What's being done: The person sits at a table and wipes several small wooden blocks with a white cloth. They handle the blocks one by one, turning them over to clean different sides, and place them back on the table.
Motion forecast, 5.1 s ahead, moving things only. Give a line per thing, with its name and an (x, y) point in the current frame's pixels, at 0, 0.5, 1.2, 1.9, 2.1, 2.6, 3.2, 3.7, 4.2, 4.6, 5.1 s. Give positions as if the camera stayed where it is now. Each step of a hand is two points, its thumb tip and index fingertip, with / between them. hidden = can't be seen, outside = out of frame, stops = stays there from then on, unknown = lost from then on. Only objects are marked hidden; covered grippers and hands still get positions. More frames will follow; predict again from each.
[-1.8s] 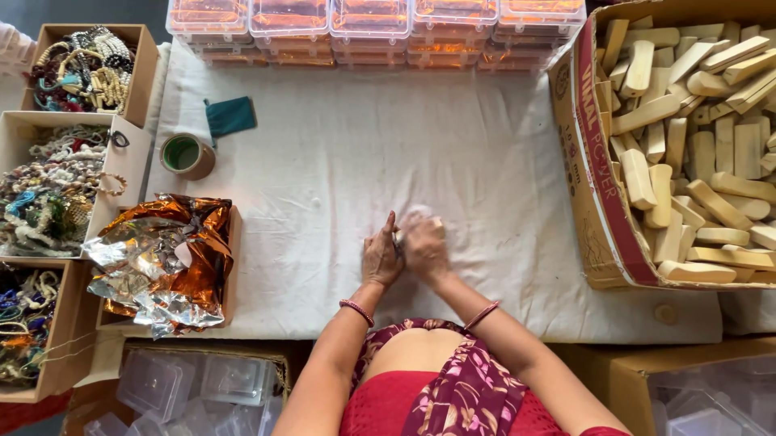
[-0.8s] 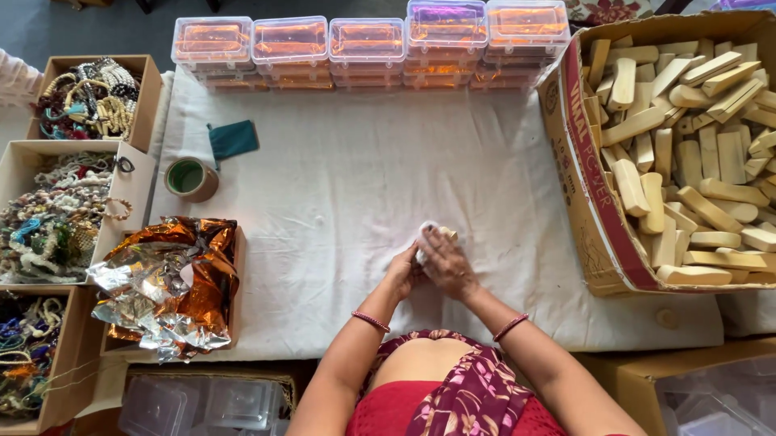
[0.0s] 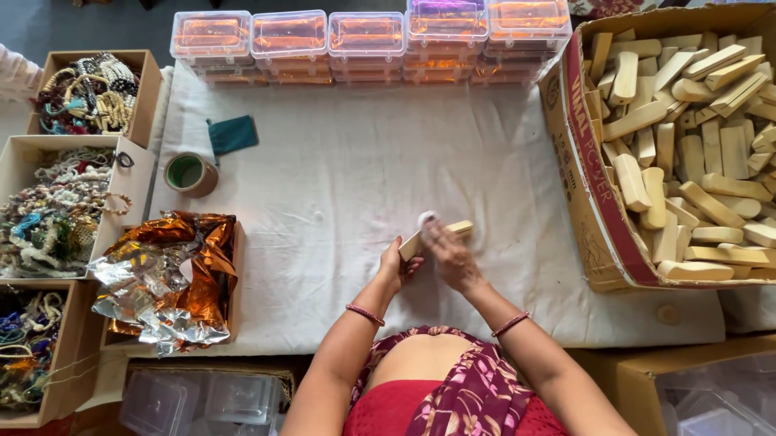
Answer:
white cloth: (428, 222) (409, 242) (422, 226) (416, 235) (441, 221) (450, 243) (438, 225) (441, 239) (419, 246) (423, 237) (421, 252)
pale wooden block: (412, 245) (421, 239) (417, 248) (411, 249) (415, 235) (395, 205) stops
pale wooden block: (456, 229) (456, 229) (456, 229) (456, 229) (456, 229) (442, 267) (431, 257) (424, 254) (411, 258) (419, 259) (442, 233)
left hand: (400, 236)/(419, 250) (402, 239)/(414, 247) (406, 241)/(414, 261) (403, 240)/(409, 258) (408, 233)/(416, 258) (441, 259)/(441, 225) (421, 239)/(431, 253) (411, 231)/(424, 251) (408, 233)/(426, 250) (407, 230)/(420, 251) (389, 215)/(395, 194)
right hand: (439, 250)/(420, 233) (426, 259)/(409, 245) (426, 246)/(415, 236) (420, 249)/(411, 241) (442, 235)/(444, 224) (451, 245)/(444, 233) (432, 245)/(436, 224) (435, 239)/(449, 227) (427, 251)/(422, 235) (421, 259)/(421, 242) (432, 265)/(415, 253)

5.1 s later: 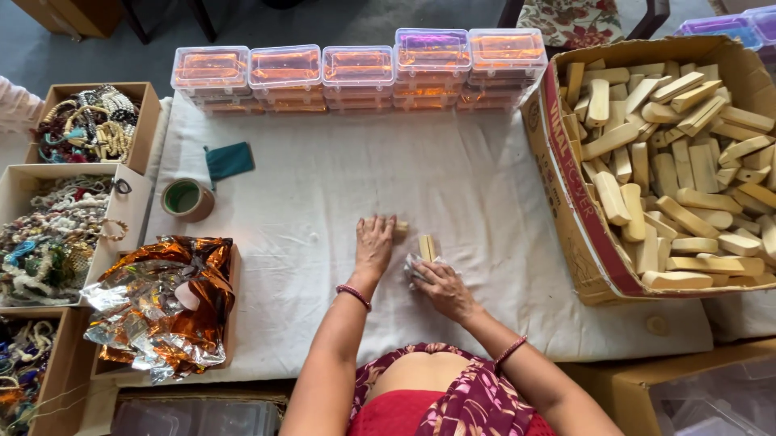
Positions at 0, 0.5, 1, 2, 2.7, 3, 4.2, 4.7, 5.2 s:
white cloth: (418, 270) (420, 241) (401, 254) (444, 216) (406, 261) (412, 254) (420, 231) (414, 230) (460, 230)
pale wooden block: (390, 226) (408, 260) (410, 254) (425, 246) (407, 229) (424, 235) hidden hidden (414, 239)
pale wooden block: (427, 248) (427, 248) (427, 248) hidden (415, 229) hidden hidden hidden (439, 246)
left hand: (386, 234)/(393, 214) (396, 246)/(414, 252) (389, 242)/(407, 252) (415, 225)/(432, 227) (397, 223)/(404, 218) (414, 238)/(424, 232) (422, 244)/(423, 237) (408, 238)/(424, 230) (413, 230)/(419, 228)
right hand: (429, 283)/(412, 270) (427, 260)/(419, 246) (416, 276)/(400, 260) (431, 232)/(441, 214) (407, 273)/(410, 251) (431, 249)/(430, 239) (434, 251)/(426, 235) (425, 257)/(423, 241) (469, 238)/(471, 239)

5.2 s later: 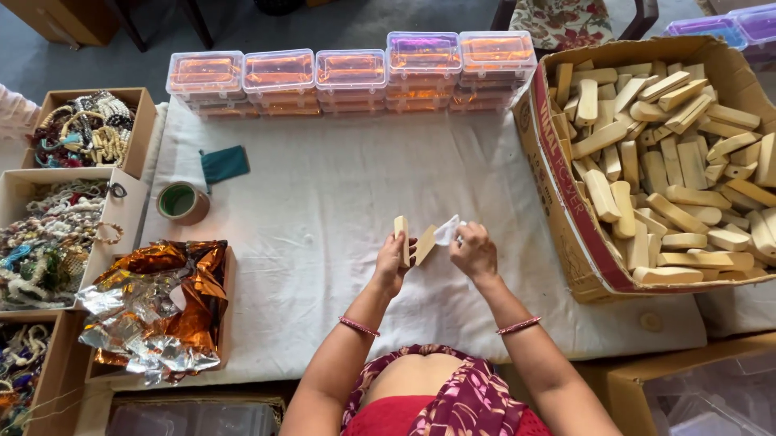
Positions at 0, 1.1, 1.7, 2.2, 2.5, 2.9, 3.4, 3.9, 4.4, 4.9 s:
white cloth: (447, 230) (399, 259) (406, 250) (451, 260) (390, 284) (400, 248) (422, 238) (404, 246) (424, 261) (420, 250)
pale wooden block: (401, 240) (403, 245) (397, 269) (409, 255) (409, 253) (405, 255) (399, 258) (406, 255) (412, 252) (407, 258)
pale wooden block: (423, 246) (407, 237) (399, 269) (411, 255) (411, 249) hidden hidden hidden hidden (445, 222)
left hand: (401, 232)/(407, 229) (393, 249)/(408, 250) (393, 255)/(405, 255) (411, 271)/(399, 236) (400, 271)/(378, 237) (398, 280)/(375, 241) (402, 276)/(378, 237) (400, 274)/(384, 240) (408, 281)/(400, 252) (408, 258)/(412, 252)
right hand: (457, 237)/(459, 239) (397, 267)/(391, 260) (402, 261)/(405, 236) (437, 275)/(444, 254) (400, 268)/(395, 250) (394, 280)/(389, 254) (411, 253)/(412, 238) (399, 267)/(397, 245) (424, 282)/(415, 259) (411, 257)/(411, 237)

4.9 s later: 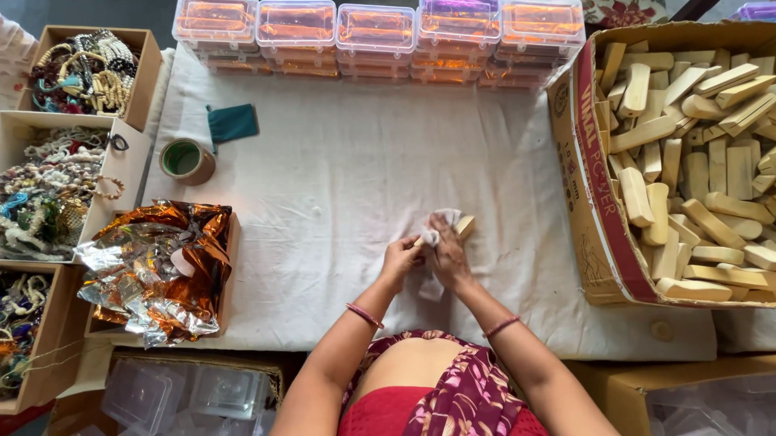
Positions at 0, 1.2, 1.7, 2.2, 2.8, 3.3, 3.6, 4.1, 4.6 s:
white cloth: (436, 237) (431, 223) (450, 223) (429, 238) (416, 248) (432, 295) (463, 252) (452, 241) (409, 250)
pale wooden block: (421, 242) (421, 240) (426, 228) (415, 214) (415, 214) (418, 215) (424, 222) (406, 217) hidden
pale wooden block: (462, 228) (462, 228) (462, 228) (424, 260) (398, 248) (415, 239) (431, 244) stops
left hand: (422, 243)/(426, 237) (388, 227)/(413, 236) (406, 239)/(404, 233) (418, 240)/(427, 247) (381, 225)/(414, 237) (420, 230)/(416, 225) (411, 230)/(414, 215) (400, 226)/(391, 218) (410, 220)/(425, 215)
right hand: (426, 243)/(428, 222) (418, 229)/(430, 203) (447, 205)/(445, 196) (436, 245)/(439, 234) (407, 262)/(410, 229) (435, 293)/(428, 269) (467, 260)/(461, 241) (459, 244)/(452, 227) (404, 260)/(407, 227)

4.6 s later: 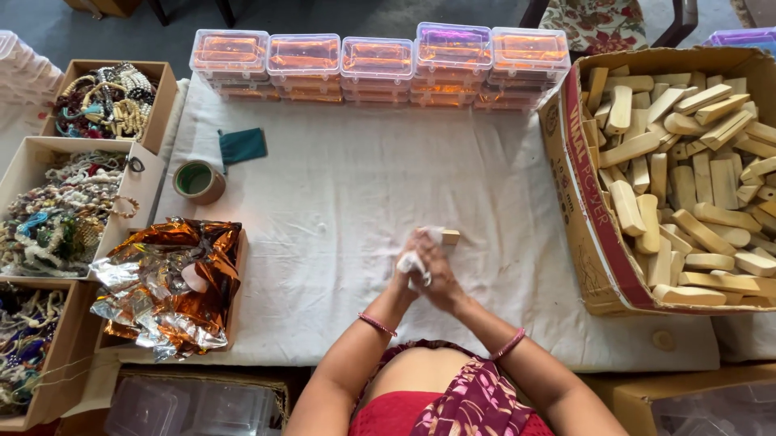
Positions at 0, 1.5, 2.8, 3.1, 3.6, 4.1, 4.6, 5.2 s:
white cloth: (413, 262) (418, 273) (417, 258) (448, 231) (430, 247) (433, 243) (430, 249) (434, 242)
pale wooden block: hidden (406, 240) (414, 243) (434, 259) (404, 259) (411, 256) hidden hidden
pale wooden block: (446, 236) (413, 243) hidden (446, 253) hidden hidden hidden hidden
left hand: (414, 234)/(428, 229) (393, 236)/(406, 227) (405, 240)/(424, 239) (446, 265)/(438, 243) (415, 270)/(393, 231) (408, 266)/(395, 225) (414, 268)/(399, 228) (418, 271)/(400, 228)
right hand: (409, 272)/(411, 239) (425, 275)/(425, 252) (420, 274)/(410, 260) (456, 232)/(457, 227) (425, 270)/(419, 253) (430, 262)/(421, 246) (423, 268)/(410, 252) (422, 260)/(416, 243)

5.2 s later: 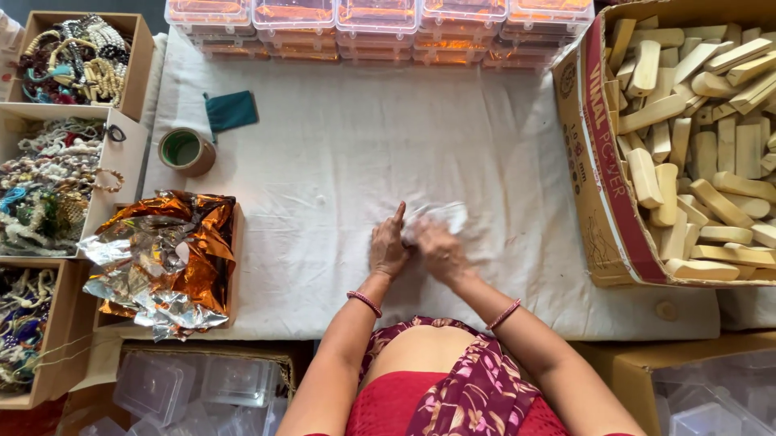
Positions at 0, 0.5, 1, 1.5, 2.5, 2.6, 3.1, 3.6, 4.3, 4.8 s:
white cloth: (436, 219) (446, 217) (448, 210) (447, 209) (436, 208) (429, 216) (438, 210) (439, 203) (444, 201) (433, 196)
pale wooden block: hidden (414, 232) (421, 235) (421, 236) (409, 230) (411, 230) (419, 230) (440, 224) (436, 216) (428, 236)
pale wooden block: hidden hidden (426, 241) (425, 242) hidden hidden hidden hidden (441, 220) (436, 223)
left hand: (419, 248)/(400, 204) (418, 248)/(401, 204) (414, 221)/(426, 235) (411, 224)/(423, 235) (413, 242)/(394, 208) (405, 244)/(397, 208) (419, 241)/(411, 210) (440, 231)/(437, 206) (428, 223)/(435, 212) (419, 211)/(423, 197)
right hand: (423, 238)/(417, 220) (437, 244)/(425, 220) (439, 235)/(436, 214) (431, 233)/(432, 212) (433, 229)/(426, 211) (427, 236)/(415, 220) (442, 223)/(436, 206) (457, 200)/(448, 192) (450, 191)/(453, 187) (434, 206)/(435, 190)

